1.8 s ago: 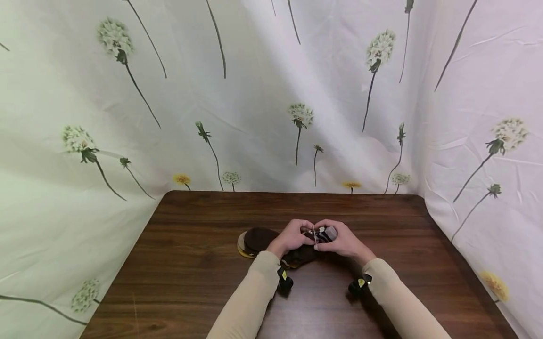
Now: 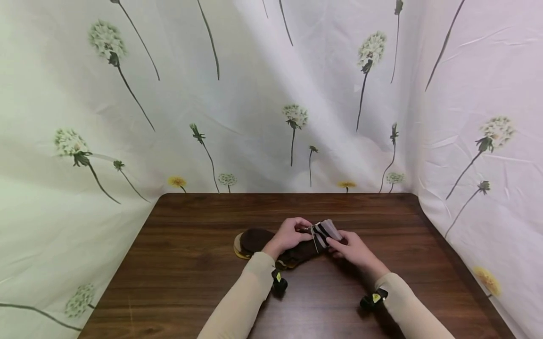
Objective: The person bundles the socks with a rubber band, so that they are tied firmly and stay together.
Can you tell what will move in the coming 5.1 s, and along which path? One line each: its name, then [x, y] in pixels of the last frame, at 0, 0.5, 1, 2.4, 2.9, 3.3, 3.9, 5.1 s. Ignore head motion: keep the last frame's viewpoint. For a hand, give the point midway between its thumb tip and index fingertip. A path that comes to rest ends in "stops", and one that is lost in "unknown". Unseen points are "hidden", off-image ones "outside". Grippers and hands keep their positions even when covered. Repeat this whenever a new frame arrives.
stack of brown socks with striped cuffs: [293, 251] [292, 253] [294, 253] [284, 251] stops
left hand: [302, 232] [303, 229] [317, 230] [273, 229] [269, 234] [271, 237] stops
right hand: [316, 238] [320, 237] [322, 234] [289, 235] [279, 240] [276, 242] [281, 240] [300, 247]

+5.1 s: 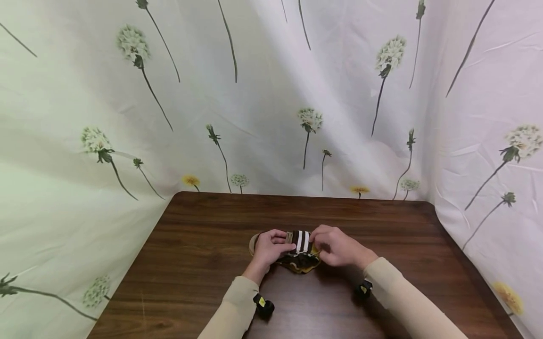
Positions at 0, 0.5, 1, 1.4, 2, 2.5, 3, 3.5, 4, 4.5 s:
thin pale rubber band: hidden [312, 247] [318, 236] [322, 237] [323, 239] [317, 243] [310, 244] [311, 243] [315, 242] [318, 243]
left hand: [281, 242] [280, 242] [281, 242] [282, 241] [281, 242] [281, 242] [283, 243] [287, 241] [296, 236] [304, 237]
right hand: [311, 250] [307, 257] [303, 234] [304, 229] [303, 233] [297, 243] [292, 244] [293, 242] [296, 242] [300, 241]

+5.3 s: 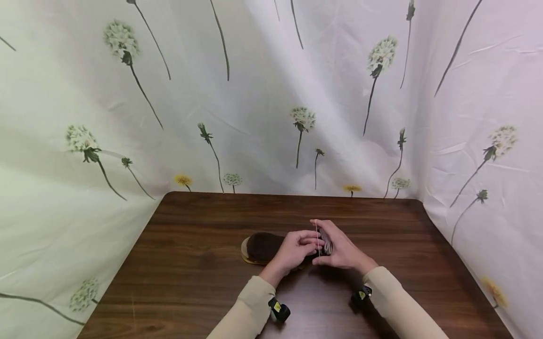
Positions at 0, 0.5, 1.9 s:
left hand: [308, 240] [305, 238] [247, 247]

